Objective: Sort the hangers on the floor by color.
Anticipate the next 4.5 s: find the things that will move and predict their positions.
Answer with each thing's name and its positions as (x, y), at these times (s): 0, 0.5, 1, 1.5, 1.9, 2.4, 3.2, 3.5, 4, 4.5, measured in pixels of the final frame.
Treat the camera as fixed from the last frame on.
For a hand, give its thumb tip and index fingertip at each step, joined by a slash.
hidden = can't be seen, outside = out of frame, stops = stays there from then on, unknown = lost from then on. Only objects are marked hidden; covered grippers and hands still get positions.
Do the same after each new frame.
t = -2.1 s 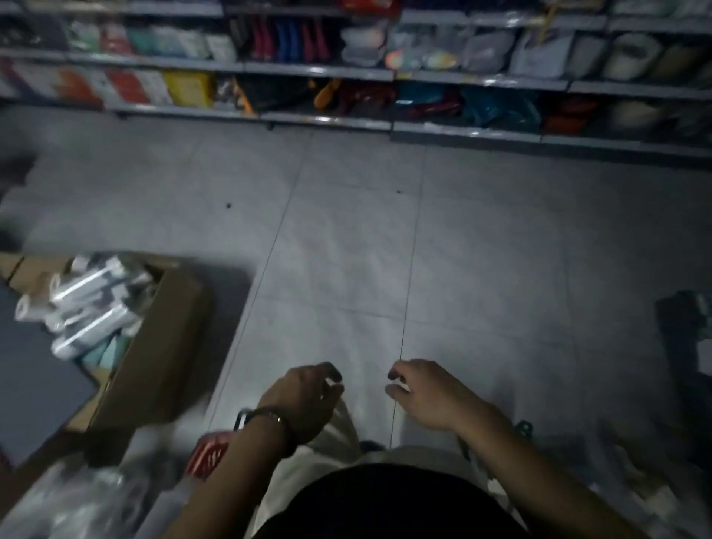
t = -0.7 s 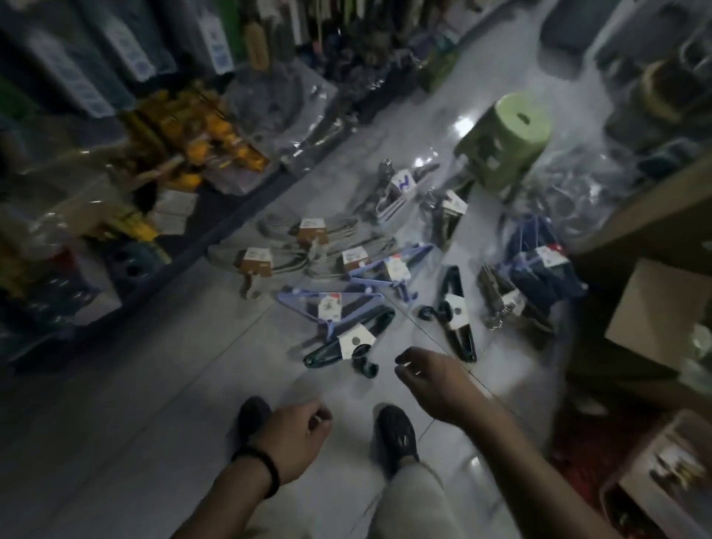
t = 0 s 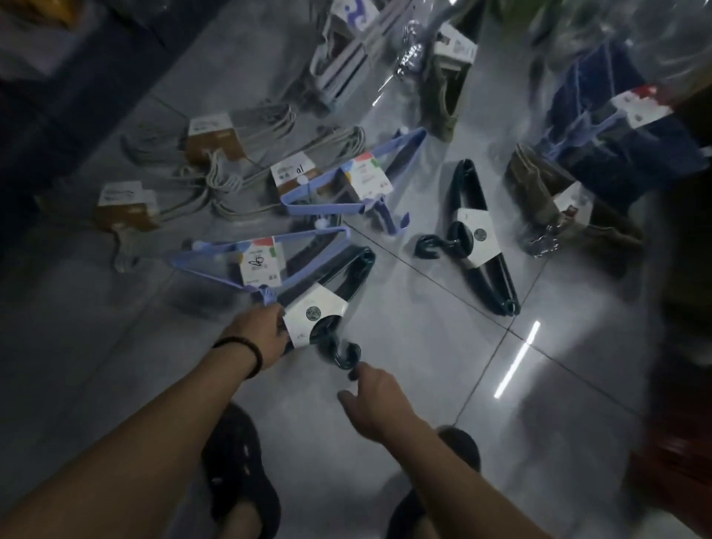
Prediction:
dark green hanger bundle: (315, 313) (318, 314) (354, 299) (339, 278) (304, 231) (383, 268) (431, 304) (421, 309) stops
dark green hanger bundle marked 10.5: (478, 237) (478, 237) (478, 237) (478, 237) (478, 237) (481, 237) (520, 215) (520, 204) (464, 231) (463, 285)
light blue hanger bundle: (260, 263) (260, 263) (290, 271) (294, 304) (318, 292) stops
left hand: (288, 331)/(284, 324) (325, 291)/(309, 285) (360, 267)/(342, 271) (354, 246)/(340, 259) (291, 197)/(300, 217) (376, 231)/(367, 240) (429, 279)/(414, 283) (457, 260)/(438, 260) (467, 207)/(447, 177) (497, 249)/(513, 234)
right hand: (341, 390)/(355, 373) (335, 352)/(341, 339) (395, 324)/(393, 318) (384, 303)/(388, 311) (345, 293)/(344, 280) (468, 284)/(481, 274) (529, 265)/(538, 255) (524, 258)/(531, 257) (470, 287)/(474, 280) (447, 299)/(464, 274)

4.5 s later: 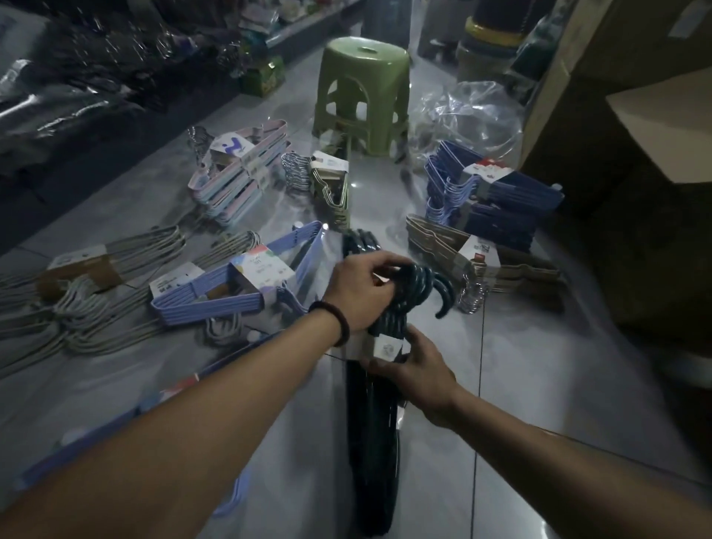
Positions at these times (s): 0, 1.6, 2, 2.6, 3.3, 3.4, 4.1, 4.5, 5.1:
dark green hanger bundle marked 10.5: (384, 345) (378, 375) stops
light blue hanger bundle: (172, 395) (162, 423) (146, 425) (117, 444) (137, 444) (152, 445) (241, 392) (269, 353) (216, 342)
light blue hanger bundle: (261, 270) (261, 270) (261, 270) (261, 270) (261, 270) (261, 270) (258, 265) (244, 253) (251, 239)
left hand: (398, 281)/(407, 259) (199, 374)/(199, 372) (115, 432)/(122, 422) (90, 461)/(114, 442) (181, 384)/(197, 377) (179, 371)/(191, 357) (204, 322)/(206, 294) (199, 296)/(195, 293) (208, 275)/(210, 287)
right hand: (365, 363)/(379, 330) (273, 346)/(278, 344) (172, 520)/(209, 463) (201, 500)/(202, 471) (212, 457)/(218, 449) (204, 473)/(217, 461) (273, 437)/(277, 425) (306, 392)/(305, 388) (299, 262)/(297, 280)

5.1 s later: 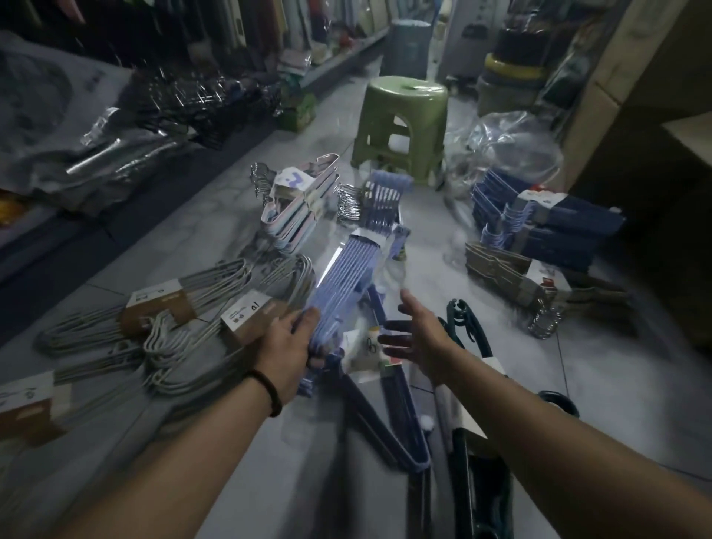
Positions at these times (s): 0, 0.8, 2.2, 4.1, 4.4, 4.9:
light blue hanger bundle: (350, 272) (386, 300) (362, 338) (309, 289) stops
grey hanger bundle with brown label: (251, 317) (251, 317) (251, 317) (216, 301) (203, 294) (211, 310)
left hand: (317, 310)/(322, 321) (303, 298)/(296, 299) (304, 360)/(294, 337) (130, 326)/(119, 305) (206, 339)/(195, 305) (200, 304)/(201, 315)
right hand: (399, 293)/(390, 311) (399, 310)/(392, 327) (385, 355)/(384, 333) (219, 307)/(241, 287) (208, 297)/(222, 286) (223, 201)/(246, 217)

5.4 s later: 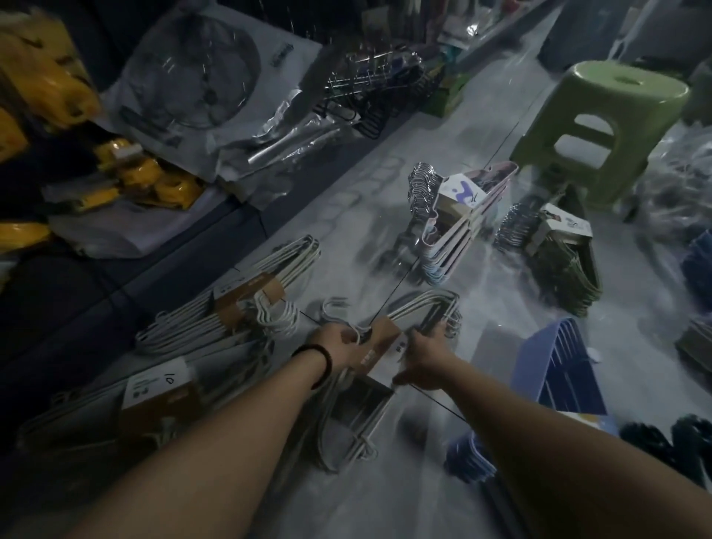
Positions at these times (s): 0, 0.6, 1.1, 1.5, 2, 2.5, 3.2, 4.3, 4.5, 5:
grey hanger bundle with brown label: (380, 353) (382, 369) stops
grey hanger bundle with brown label: (247, 300) (250, 287) (243, 204) (353, 293) (382, 345) (375, 354) stops
grey hanger bundle with brown label: (159, 400) (159, 400) (159, 400) (159, 400) (159, 400) (159, 400) (155, 390) (348, 298) (367, 332) (376, 329)
left hand: (366, 346)/(364, 343) (285, 318)/(286, 289) (255, 207)/(230, 203) (289, 211)/(296, 224) (358, 331)/(357, 324) (260, 350)/(261, 343) (215, 400)/(213, 388) (288, 179)/(281, 195) (319, 267)/(310, 249) (345, 324)/(336, 286)
right hand: (387, 380)/(412, 333) (338, 327)/(366, 332) (333, 283)/(344, 307) (397, 248)/(393, 268) (429, 325)/(426, 335) (368, 314)/(391, 302) (289, 366)/(290, 348) (377, 261)/(364, 299) (405, 303)/(389, 340) (416, 304)/(412, 346)

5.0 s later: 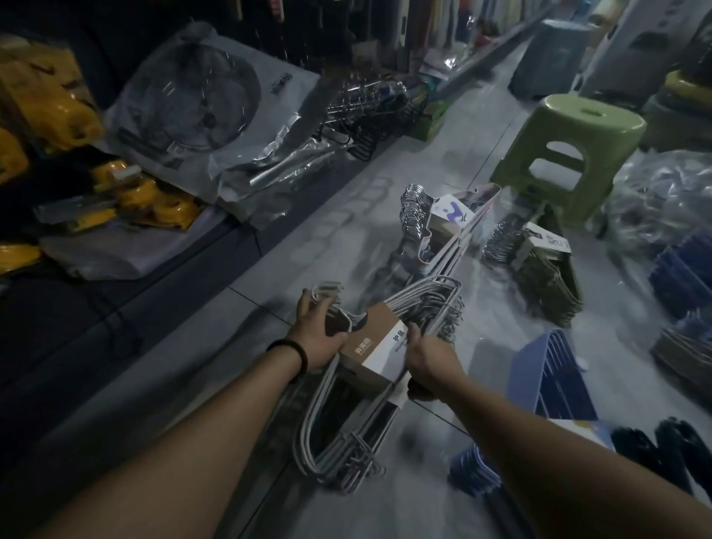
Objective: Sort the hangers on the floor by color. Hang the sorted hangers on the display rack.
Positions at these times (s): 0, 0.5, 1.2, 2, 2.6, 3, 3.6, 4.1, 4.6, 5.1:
dark green hanger bundle: hidden (687, 538) (687, 538) outside hidden hidden hidden hidden outside outside
left hand: (346, 340)/(335, 303) (468, 444)/(467, 427) outside outside unknown
right hand: (415, 318)/(412, 360) (530, 373)/(540, 414) outside outside unknown

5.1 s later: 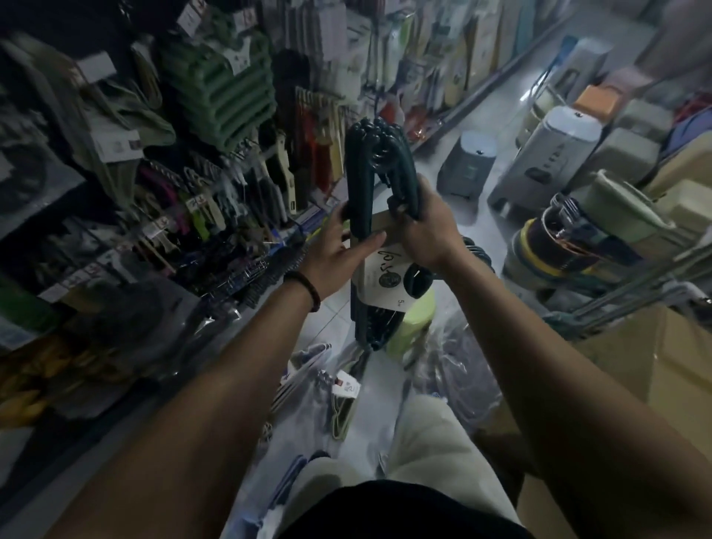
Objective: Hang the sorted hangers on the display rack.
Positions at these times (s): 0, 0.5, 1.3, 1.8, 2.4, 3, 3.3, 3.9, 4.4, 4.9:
dark green hanger bundle: (358, 272) (347, 210) (346, 71) outside outside outside outside outside outside outside
dark green hanger bundle marked 10.5: (388, 272) (373, 210) (376, 56) outside outside outside outside outside outside outside
left hand: (383, 233)/(368, 209) (366, 159)/(361, 140) outside outside outside outside outside outside outside outside
right hand: (400, 210)/(394, 187) (378, 142)/(373, 121) outside outside outside outside outside outside outside outside

